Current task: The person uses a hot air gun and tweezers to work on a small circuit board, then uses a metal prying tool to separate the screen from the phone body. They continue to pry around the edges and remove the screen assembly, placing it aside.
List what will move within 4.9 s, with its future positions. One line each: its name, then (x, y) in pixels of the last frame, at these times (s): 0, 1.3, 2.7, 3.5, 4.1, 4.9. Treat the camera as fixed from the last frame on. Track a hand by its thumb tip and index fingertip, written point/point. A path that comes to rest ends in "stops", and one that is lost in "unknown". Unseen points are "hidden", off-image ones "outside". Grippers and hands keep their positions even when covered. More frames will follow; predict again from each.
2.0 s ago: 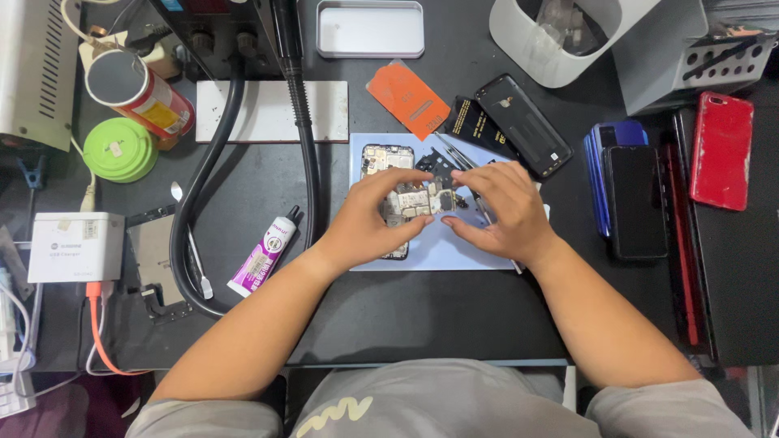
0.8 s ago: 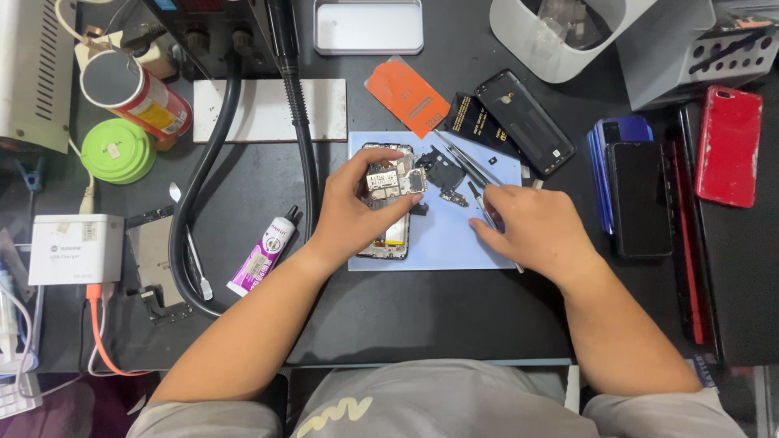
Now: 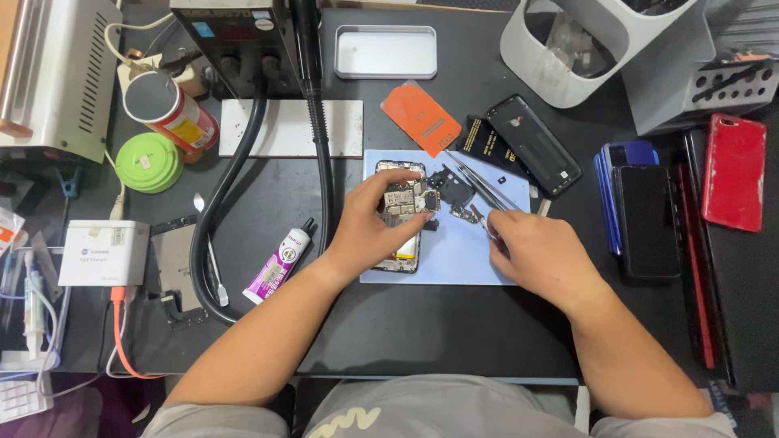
small phone circuit board: (411, 200) (407, 194) (435, 220) (442, 208) stops
silver craft knife (prying tool): (497, 238) (542, 180) (489, 209) (492, 203) (518, 180) (506, 203)
left hand: (427, 217)/(418, 178) (423, 211)/(417, 171) (444, 241)/(436, 200) (437, 230)/(432, 189) stops
right hand: (493, 246)/(499, 236) (529, 179)/(512, 178) (458, 236)/(458, 198) (457, 230)/(467, 180) (491, 200)/(502, 181) (477, 214)/(510, 209)

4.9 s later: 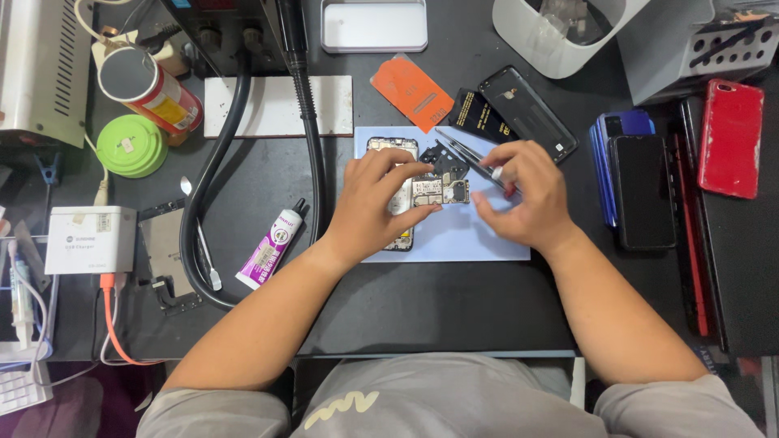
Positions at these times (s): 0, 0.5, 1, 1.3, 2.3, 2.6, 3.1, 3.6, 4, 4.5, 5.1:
small phone circuit board: (439, 190) (441, 197) (448, 195) (456, 196) (450, 205) stops
silver craft knife (prying tool): (503, 178) (486, 202) (489, 196) (489, 183) (492, 168) (473, 172) (473, 175) (476, 180) (477, 181) (479, 186) (485, 187)
left hand: (436, 213)/(428, 169) (436, 218)/(434, 180) (436, 224)/(431, 172) (435, 219)/(428, 171) (428, 208)/(427, 175) (428, 208)/(427, 173) (428, 206)/(425, 167) (429, 205)/(427, 168) (425, 196)/(419, 159) (320, 82)/(266, 52) (295, 24)/(298, 42)
right hand: (473, 191)/(507, 185) (458, 211)/(490, 198) (464, 212)/(498, 197) (474, 214)/(495, 194) (502, 175)/(497, 174) (480, 182)/(482, 171) (480, 186)/(477, 173) (478, 189)/(478, 178) (477, 187)/(476, 170) (473, 186)/(479, 168) (470, 186)/(477, 166)

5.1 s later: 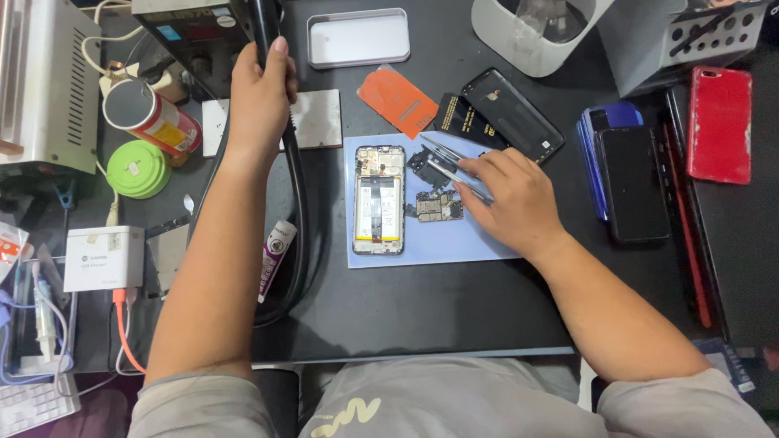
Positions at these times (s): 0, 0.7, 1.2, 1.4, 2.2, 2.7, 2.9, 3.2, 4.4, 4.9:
silver craft knife (prying tool): (466, 186) (475, 207) (484, 227) (484, 227) (470, 187) (465, 179) (472, 168) (522, 148) (487, 194) (485, 195)
black hot air gun with hose: (269, 43) (400, 151) (373, 167) (350, 183) (293, 225) (315, 222) (311, 222) (314, 233) (350, 254) (345, 252)
left hand: (282, 45)/(287, 61) (388, 195)/(384, 178) (417, 388)/(370, 332) (413, 277)/(351, 202) (275, 240)/(295, 238) (314, 243)/(323, 257) (305, 235)/(320, 252) (299, 234)/(320, 250) (341, 246)/(354, 253) (347, 250)/(360, 254)
right hand: (458, 187)/(463, 168) (434, 154)/(403, 141) (376, 159)/(361, 160) (358, 166)/(343, 177) (474, 202)/(483, 186) (477, 193)/(489, 194) (486, 185)/(496, 181) (508, 166)/(503, 162) (460, 208)/(465, 197) (459, 208)/(464, 198)

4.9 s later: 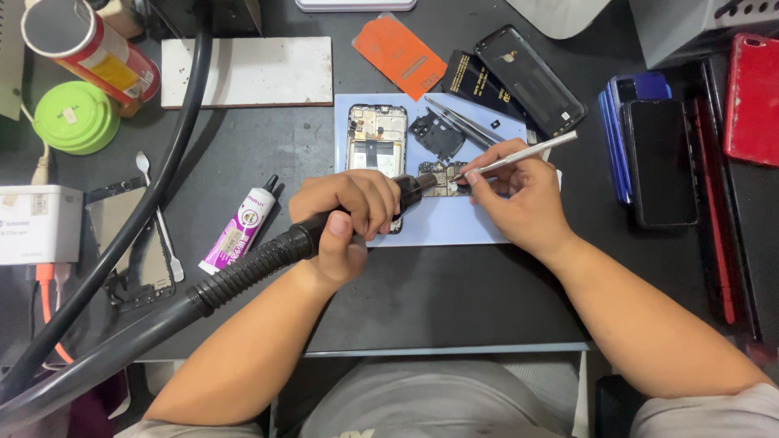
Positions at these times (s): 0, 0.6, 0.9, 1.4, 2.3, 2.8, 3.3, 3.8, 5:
black hot air gun with hose: (351, 215) (351, 218) (351, 217) (352, 216) (356, 218) (357, 219) (357, 221) (360, 223) (361, 228)
left hand: (344, 218)/(357, 227) (342, 221)/(358, 228) (344, 220)/(359, 227) (350, 225)/(360, 228) (356, 226)/(363, 231) (357, 228)/(364, 233) (359, 232)/(363, 237) (364, 235)/(367, 239) (366, 241)/(366, 244)

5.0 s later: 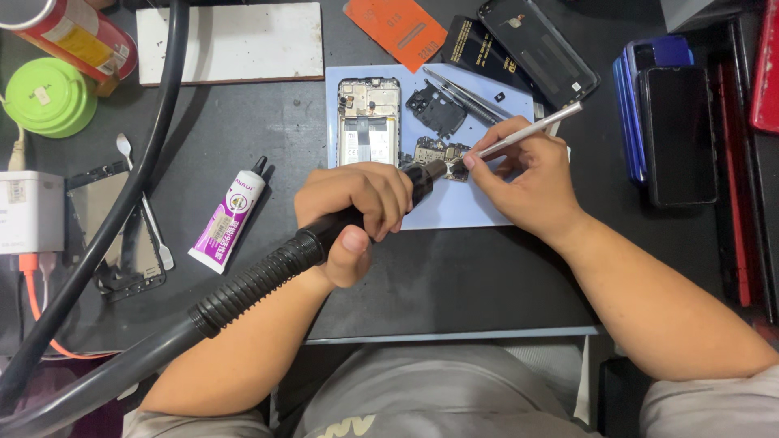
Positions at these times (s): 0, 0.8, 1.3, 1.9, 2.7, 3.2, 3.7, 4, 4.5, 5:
silver craft knife (prying tool): (519, 135) (519, 137) (520, 134) (522, 132) (554, 109) (547, 122) (528, 137) (527, 139) (522, 144) (522, 144)
right hand: (468, 160)/(478, 148) (467, 162)/(477, 150) (470, 158)/(479, 147) (472, 156)/(481, 145) (516, 117)/(522, 119) (492, 136)/(510, 127) (473, 157)/(488, 147) (472, 158)/(485, 148) (468, 165)/(482, 155) (470, 165)/(481, 156)

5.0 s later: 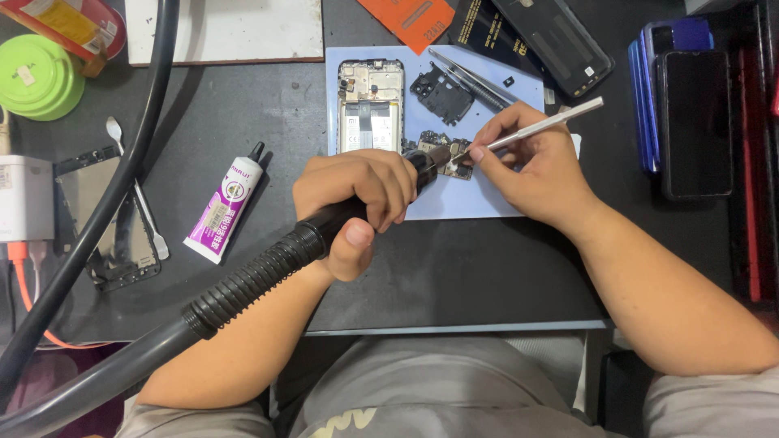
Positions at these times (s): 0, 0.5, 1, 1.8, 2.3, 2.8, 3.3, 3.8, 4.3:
silver craft knife (prying tool): (529, 130) (534, 129) (530, 131) (532, 132) (532, 134) (558, 122) (562, 123) (560, 131) (595, 113)
right hand: (475, 152)/(486, 142) (477, 150)/(487, 141) (472, 153)/(483, 145) (472, 153)/(484, 145) (471, 156)/(483, 148) (495, 134)/(509, 129) (500, 131)/(517, 118) (497, 137)/(513, 134) (508, 137)/(551, 123)

